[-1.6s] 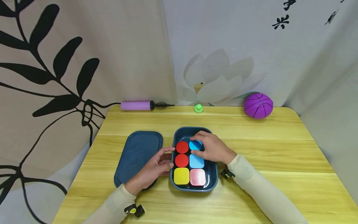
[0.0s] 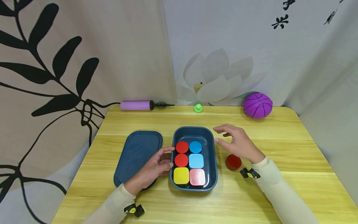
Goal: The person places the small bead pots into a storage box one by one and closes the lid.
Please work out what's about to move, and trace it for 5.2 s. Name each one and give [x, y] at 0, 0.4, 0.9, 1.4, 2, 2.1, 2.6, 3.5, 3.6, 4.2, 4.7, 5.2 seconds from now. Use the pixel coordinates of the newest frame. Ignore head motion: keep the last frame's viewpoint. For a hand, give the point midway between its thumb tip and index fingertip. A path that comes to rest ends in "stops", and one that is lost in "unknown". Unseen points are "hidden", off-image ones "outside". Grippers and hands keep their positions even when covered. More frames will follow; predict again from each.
round red bead pot: [233, 162] [233, 162] [234, 162] [234, 162] [232, 154] [231, 152] [221, 139] [193, 131] [191, 132] [188, 136] [189, 137] [191, 135]
right hand: [210, 135] [221, 140] [225, 153] [227, 162] [225, 153] [224, 151] [214, 138] [187, 131] [185, 132] [183, 137] [185, 135] [179, 148]

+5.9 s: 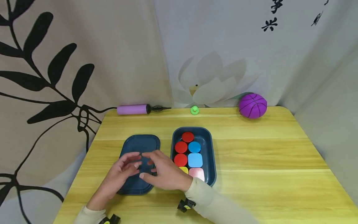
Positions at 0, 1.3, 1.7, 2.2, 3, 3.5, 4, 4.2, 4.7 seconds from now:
dark blue box lid: [138, 163] [133, 166] [127, 164] [139, 160] [182, 133] [189, 122] [192, 139] [192, 142] [192, 154]
left hand: [136, 158] [109, 170] [103, 172] [111, 166] [155, 145] [160, 129] [163, 130] [165, 135] [167, 147]
right hand: [139, 164] [145, 163] [145, 162] [161, 146] [202, 116] [211, 120] [213, 134] [210, 139] [209, 148]

